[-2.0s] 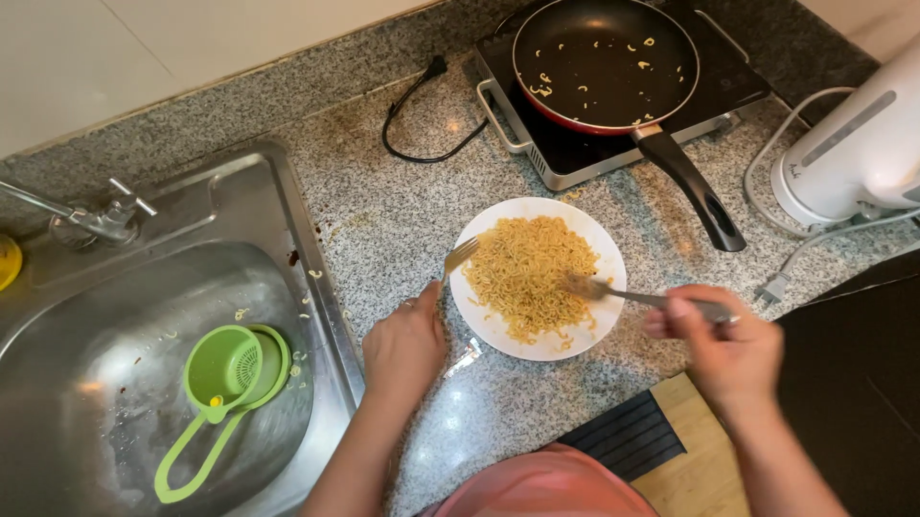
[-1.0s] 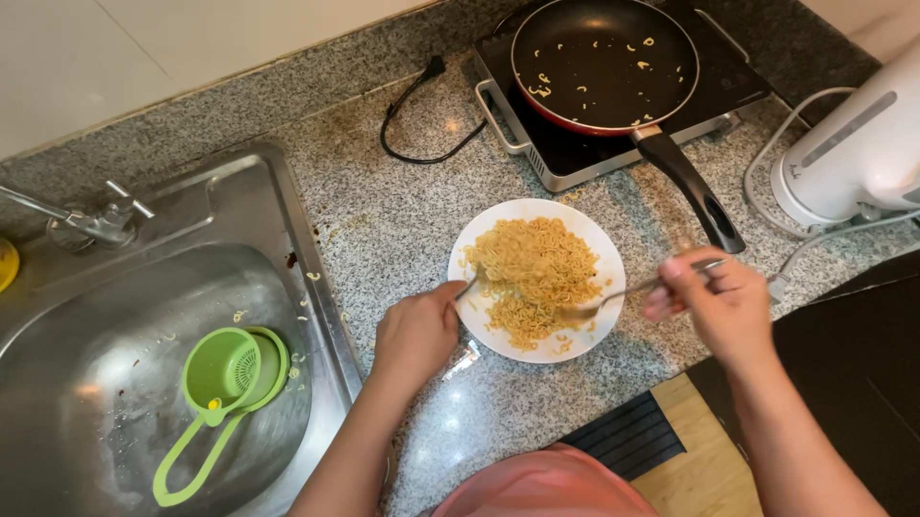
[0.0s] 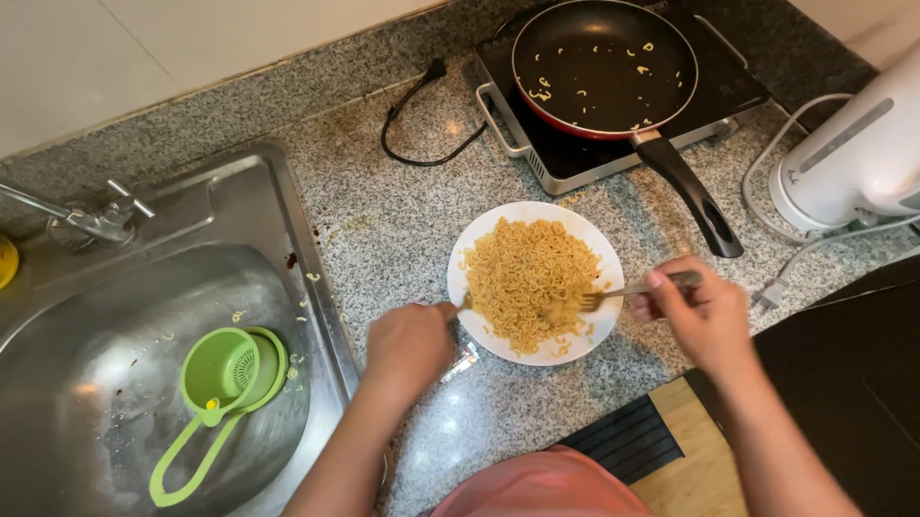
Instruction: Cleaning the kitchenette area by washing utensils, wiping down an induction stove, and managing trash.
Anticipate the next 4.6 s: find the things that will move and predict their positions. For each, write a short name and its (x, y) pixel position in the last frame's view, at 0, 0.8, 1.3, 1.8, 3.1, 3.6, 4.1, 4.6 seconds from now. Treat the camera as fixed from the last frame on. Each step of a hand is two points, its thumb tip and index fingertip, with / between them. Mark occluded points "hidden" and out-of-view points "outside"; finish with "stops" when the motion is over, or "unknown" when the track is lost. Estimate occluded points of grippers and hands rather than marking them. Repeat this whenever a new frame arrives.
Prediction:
metal fork: (464, 304) (468, 287) (480, 282) (462, 287) (473, 300) (469, 299) (478, 280) (507, 266)
metal fork: (632, 290) (647, 252) (588, 290) (641, 265) (633, 284) (643, 272) (605, 287) (621, 262)
left hand: (430, 336)/(448, 309) (438, 308)/(462, 297) (460, 296)/(478, 291) (428, 310)/(449, 290) (450, 317)/(466, 310) (444, 308)/(471, 304) (446, 293)/(470, 288) (479, 290)/(498, 268)
right hand: (653, 277)/(647, 285) (690, 240)/(683, 241) (623, 274)/(619, 281) (680, 251)/(674, 254) (669, 261)/(650, 270) (686, 248)/(663, 253) (639, 305)/(623, 291) (668, 260)/(651, 259)

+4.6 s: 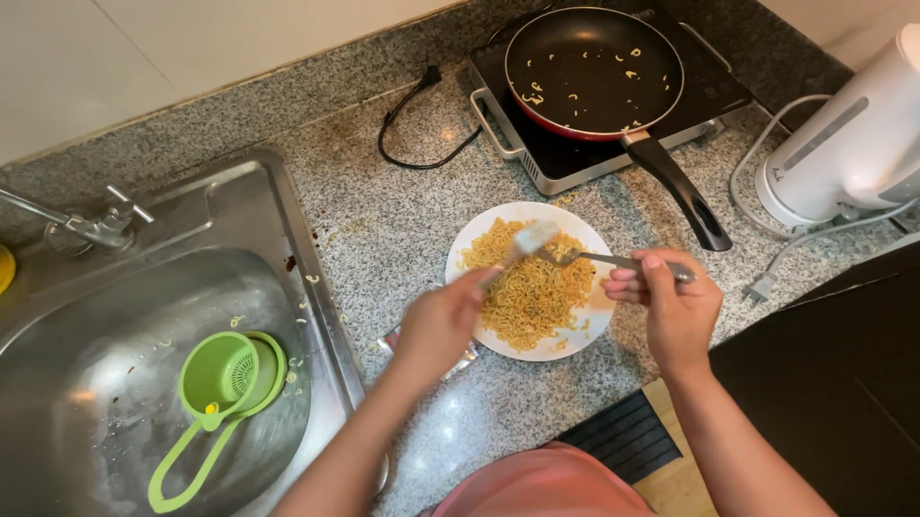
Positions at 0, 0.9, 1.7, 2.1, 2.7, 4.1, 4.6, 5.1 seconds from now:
metal fork: (500, 266) (481, 274) (461, 265) (479, 295) (462, 291) (459, 289) (470, 289) (468, 305)
metal fork: (611, 260) (587, 332) (591, 337) (608, 282) (631, 288) (622, 273) (582, 299) (633, 243)
left hand: (473, 289)/(492, 268) (455, 308)/(473, 286) (437, 292)/(451, 278) (456, 309)/(471, 304) (440, 306)/(450, 303) (439, 301)/(458, 296) (453, 298)/(469, 297) (440, 320)/(456, 318)
right hand: (656, 256)/(639, 256) (627, 321)/(618, 326) (631, 327)/(626, 333) (644, 278)/(639, 284) (662, 274)/(643, 277) (668, 253)/(654, 259) (626, 284)/(615, 290) (656, 241)/(645, 236)

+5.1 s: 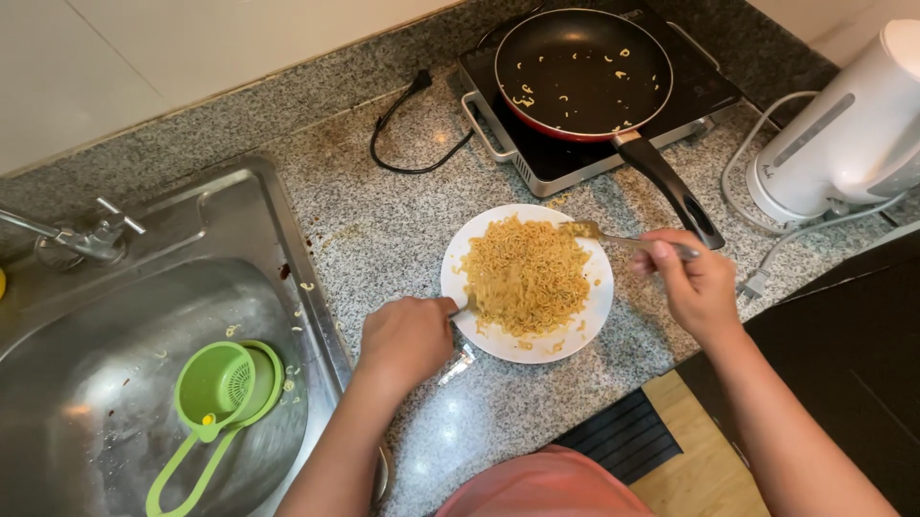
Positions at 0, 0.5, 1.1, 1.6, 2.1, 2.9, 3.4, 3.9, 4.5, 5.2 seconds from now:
metal fork: (466, 307) (472, 305) (457, 290) (475, 284) (466, 281) (464, 287) (473, 292) (459, 282) (476, 298) (471, 291)
metal fork: (628, 241) (605, 273) (631, 247) (597, 268) (646, 288) (630, 269) (614, 281) (626, 254) (581, 291) (606, 325)
left hand: (438, 323)/(454, 320) (454, 316)/(470, 313) (430, 300)/(453, 293) (453, 308)/(473, 295) (442, 313)/(453, 295) (435, 308)/(456, 284) (453, 308)/(467, 301) (437, 294)/(457, 285) (458, 312)/(479, 301) (445, 315)/(465, 306)
right hand: (651, 239)/(641, 233) (637, 257)/(617, 261) (670, 234)/(652, 237) (634, 267)/(616, 261) (683, 260)/(672, 271) (670, 256)/(651, 257) (646, 266)/(626, 267) (669, 239)/(647, 242) (643, 280)/(625, 279) (657, 288)/(642, 305)

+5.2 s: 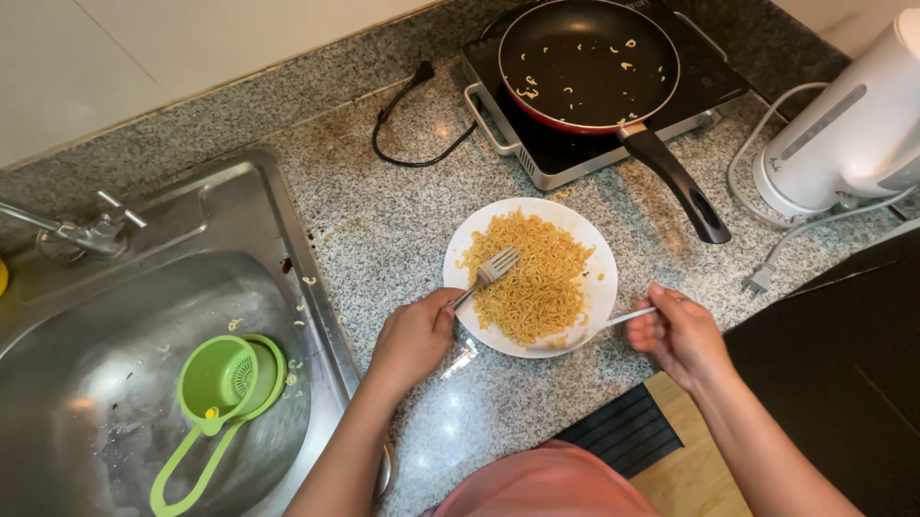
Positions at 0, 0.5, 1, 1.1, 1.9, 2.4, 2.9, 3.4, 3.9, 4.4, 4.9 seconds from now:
metal fork: (471, 289) (478, 268) (475, 297) (471, 289) (460, 290) (488, 311) (483, 291) (445, 279) (472, 290) (466, 284) (476, 284)
metal fork: (607, 323) (597, 320) (618, 261) (631, 260) (599, 258) (595, 232) (602, 248) (650, 259) (606, 268) (616, 256) (603, 271)
left hand: (445, 312)/(465, 303) (452, 295)/(474, 280) (452, 308)/(474, 302) (433, 314)/(461, 296) (429, 315)/(447, 308) (462, 327)/(481, 320) (455, 309)/(478, 297) (420, 310)/(440, 285) (449, 300)/(468, 299) (451, 292)/(476, 282) (453, 307)/(475, 294)
right hand: (658, 287)/(643, 304) (640, 294)/(628, 306) (668, 239)/(655, 248) (692, 237)/(672, 245) (647, 233)/(638, 241) (626, 220)/(611, 221) (636, 228)/(618, 231) (676, 233)/(663, 247) (638, 245)/(618, 253) (655, 263)/(637, 252) (649, 271)/(630, 264)

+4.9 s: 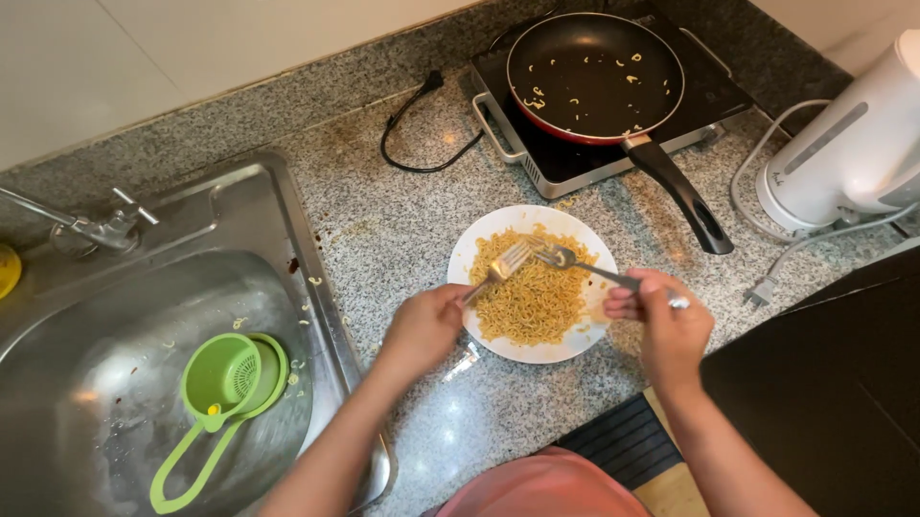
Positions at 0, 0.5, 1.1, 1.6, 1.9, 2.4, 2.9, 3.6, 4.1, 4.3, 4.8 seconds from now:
metal fork: (482, 286) (474, 268) (480, 294) (485, 258) (486, 282) (453, 295) (474, 304) (471, 283) (473, 298) (473, 286) (455, 294)
metal fork: (608, 276) (652, 279) (601, 284) (612, 315) (595, 279) (664, 274) (590, 295) (616, 300) (613, 292) (630, 278) (641, 262)
left hand: (459, 308)/(481, 296) (451, 302)/(453, 277) (456, 322)/(469, 305) (461, 288)/(477, 267) (471, 297)/(483, 292) (421, 318)/(424, 315) (452, 314)/(453, 316) (450, 290)/(459, 294) (457, 305)/(464, 310) (451, 297)/(461, 298) (424, 308)/(424, 312)
right hand: (653, 276)/(635, 269) (694, 264)/(679, 267) (644, 267)/(632, 277) (649, 294)/(643, 309) (624, 269)/(619, 278) (688, 258)/(688, 261) (623, 274)/(612, 281) (652, 284)/(639, 289) (649, 271)/(634, 279) (673, 257)/(655, 266) (665, 273)/(660, 260)

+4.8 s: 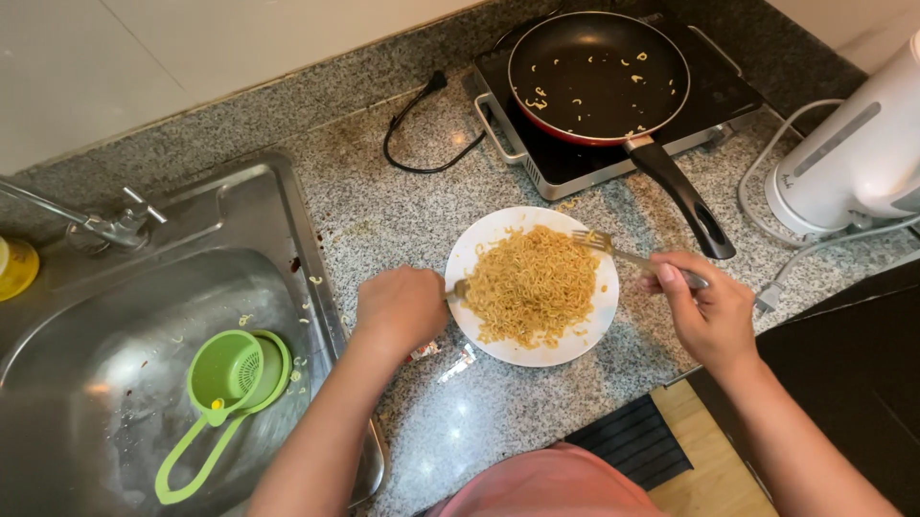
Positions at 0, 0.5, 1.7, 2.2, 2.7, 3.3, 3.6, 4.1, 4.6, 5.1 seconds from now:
metal fork: (453, 292) (473, 302) (491, 305) (476, 272) (456, 267) (468, 280) (466, 266) (470, 276) (453, 269) (493, 265)
metal fork: (638, 260) (611, 299) (609, 271) (614, 269) (654, 284) (610, 277) (632, 260) (619, 266) (635, 270) (578, 306)
left hand: (421, 305)/(422, 309) (452, 306)/(459, 316) (472, 314)/(484, 309) (454, 286)/(467, 280) (441, 282)/(443, 275) (449, 286)/(461, 290) (443, 275)/(458, 275) (448, 279)/(459, 284) (429, 287)/(443, 281) (467, 280)/(482, 273)
right hand: (662, 271)/(657, 258) (649, 287)/(629, 292) (632, 262)/(614, 260) (645, 254)/(628, 255) (679, 259)/(668, 266) (646, 261)/(630, 265) (676, 242)/(657, 245) (652, 269)/(637, 265) (692, 263)/(675, 267) (614, 295)/(610, 304)

